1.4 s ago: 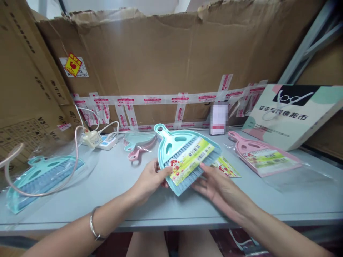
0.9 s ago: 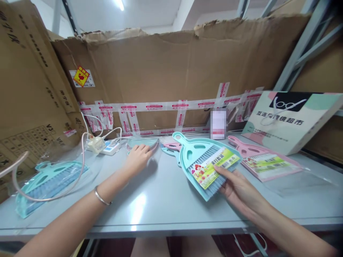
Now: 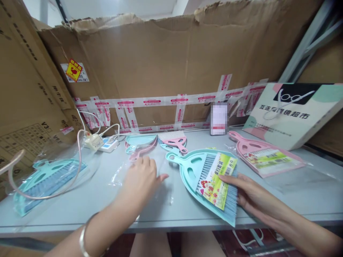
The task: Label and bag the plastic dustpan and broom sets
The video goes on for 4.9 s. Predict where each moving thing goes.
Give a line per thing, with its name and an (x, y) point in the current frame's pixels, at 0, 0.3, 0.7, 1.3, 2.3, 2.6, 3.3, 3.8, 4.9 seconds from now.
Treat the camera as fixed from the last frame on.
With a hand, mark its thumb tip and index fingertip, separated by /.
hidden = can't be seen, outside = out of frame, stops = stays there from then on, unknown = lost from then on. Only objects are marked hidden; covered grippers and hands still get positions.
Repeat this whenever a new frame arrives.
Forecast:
teal dustpan and brush set with label: (208, 180) (207, 189) (194, 184) (187, 169) (172, 169) (164, 170) (165, 168) (169, 165) (167, 179)
clear plastic bag: (129, 180) (137, 167) (152, 156) (170, 154) (168, 162) (164, 168) (165, 172) (169, 172) (167, 182)
left hand: (155, 169)/(148, 167) (142, 174)/(149, 174) (164, 171)/(166, 177) (179, 176)/(179, 182) (158, 177)/(161, 174) (150, 177)/(151, 177) (150, 167)/(155, 169) (149, 176)/(140, 165) (150, 200)/(154, 200)
right hand: (215, 177)/(213, 172) (212, 183)/(208, 179) (201, 184)/(199, 180) (187, 176)/(188, 170) (178, 179)/(179, 170) (196, 170)/(200, 177) (184, 178)/(185, 179) (192, 201)/(201, 187) (196, 198)/(189, 203)

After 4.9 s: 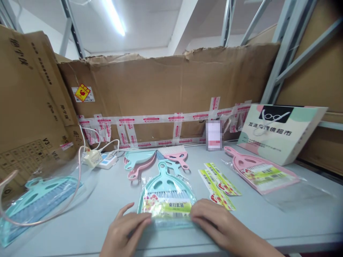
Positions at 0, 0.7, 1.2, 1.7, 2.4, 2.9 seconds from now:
teal dustpan and brush set with label: (167, 198) (169, 199) (238, 168) (259, 169) (258, 170) (259, 172)
clear plastic bag: (167, 201) (169, 202) (238, 172) (258, 172) (257, 173) (259, 175)
teal dustpan: (139, 158) (139, 158) (139, 158) (139, 156) (135, 156) (152, 150)
left hand: (149, 222)/(154, 221) (145, 210)/(140, 211) (158, 199)/(153, 186) (139, 170)/(142, 164) (123, 160)/(125, 161) (120, 162)/(121, 163)
right hand: (197, 218)/(190, 224) (193, 206)/(191, 186) (260, 168)/(262, 155) (273, 166)/(271, 161) (281, 165)/(282, 161) unknown

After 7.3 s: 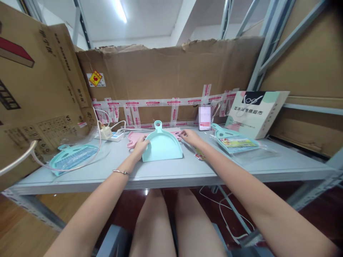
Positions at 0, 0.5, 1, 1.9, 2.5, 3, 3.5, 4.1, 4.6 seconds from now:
teal dustpan: (162, 145) (161, 147) (160, 148) (159, 143) (160, 143) (163, 142) (164, 146) (163, 152) (164, 153)
teal hand brush: hidden hidden (173, 137) (180, 120) (185, 108) (163, 137) (164, 142) (162, 148) (163, 149)
pink hand brush: (176, 133) (175, 130) (181, 123) (182, 128) stops
right hand: (179, 135)/(180, 134) (178, 131)/(180, 129) (191, 123)/(192, 123) unknown

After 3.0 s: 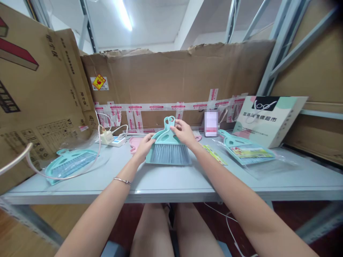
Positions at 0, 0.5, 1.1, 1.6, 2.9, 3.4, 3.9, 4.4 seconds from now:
teal dustpan: (167, 150) (169, 155) (168, 161) (168, 162) (167, 161) (167, 162) (166, 148) (166, 148)
teal hand brush: (168, 144) (169, 150) (167, 157) (167, 158) (166, 158) (166, 159) (165, 145) (165, 144)
yellow-green label card: (215, 155) (215, 155) (215, 155) (215, 155) (215, 155) (215, 152) (196, 128) (171, 146)
left hand: (157, 140)/(159, 137) (163, 143)/(159, 143) (160, 144)/(161, 145) (162, 145)/(161, 152) (160, 146)/(157, 154) (161, 146)/(157, 154) (158, 135)/(157, 141) (158, 136)/(157, 141)
right hand: (170, 127)/(170, 124) (168, 130)/(168, 124) (164, 147)/(163, 147) (162, 143)/(162, 147) (204, 153)/(201, 143) (205, 142)/(206, 141) (193, 131)/(194, 126) (177, 150)/(178, 143)

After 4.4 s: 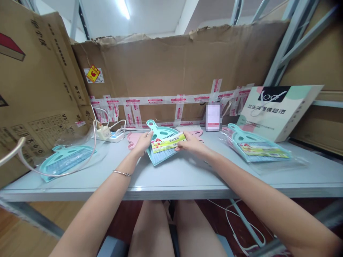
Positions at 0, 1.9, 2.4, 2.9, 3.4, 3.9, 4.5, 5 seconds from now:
teal dustpan: (165, 143) (175, 138) (175, 139) (201, 122) (204, 139) (205, 142) (216, 137) (202, 150)
teal hand brush: (163, 139) (174, 135) (174, 136) (199, 119) (202, 136) (204, 139) (213, 133) (201, 146)
yellow-green label card: (168, 141) (172, 113) (171, 112) (200, 100) (203, 119) (204, 121) (213, 110) (201, 122)
clear plastic bag: hidden hidden (85, 127) (155, 152) (163, 148) (164, 153) (145, 121) (163, 143)
left hand: (156, 130)/(156, 135) (100, 110)/(101, 109) (85, 123)/(84, 128) (142, 152)/(151, 151) (156, 153)/(153, 156) (153, 146)/(153, 144) (144, 112)/(144, 118) (158, 139)/(160, 136)
right hand: (177, 146)/(178, 138) (179, 132)/(180, 130) (179, 132)/(181, 131) (204, 121)/(206, 116) (209, 134)/(210, 130) (209, 134)/(211, 131) (218, 126)/(219, 125) (206, 137)/(204, 137)

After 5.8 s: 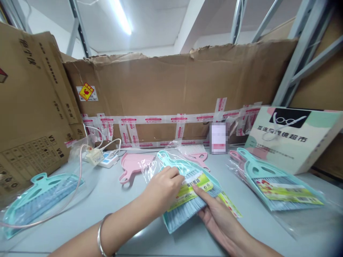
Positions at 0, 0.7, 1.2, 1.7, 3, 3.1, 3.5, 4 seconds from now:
teal dustpan: (189, 189) (181, 179) (171, 183) (174, 193) (177, 191) (176, 191) (172, 190) (172, 192)
teal hand brush: (188, 184) (180, 175) (169, 179) (173, 188) (176, 188) (175, 187) (171, 186) (171, 188)
yellow-green label card: (190, 189) (183, 181) (171, 184) (173, 192) (173, 189) (172, 189) (170, 189) (172, 193)
clear plastic bag: (166, 163) (177, 166) (173, 175) (174, 192) (180, 197) (181, 195) (174, 195) (173, 196)
left hand: (182, 181)/(181, 186) (146, 172)/(143, 164) (159, 188)/(158, 180) (158, 189)/(159, 185) (160, 218)/(169, 211) (158, 217)/(169, 211) (147, 216)/(162, 209) (154, 200)/(152, 204)
right hand: (192, 184)/(192, 177) (188, 179)/(191, 172) (202, 182)/(203, 188) (189, 190)/(189, 179) (203, 216)/(204, 193) (207, 232)/(204, 193) (204, 224)/(189, 220) (198, 200)/(195, 209)

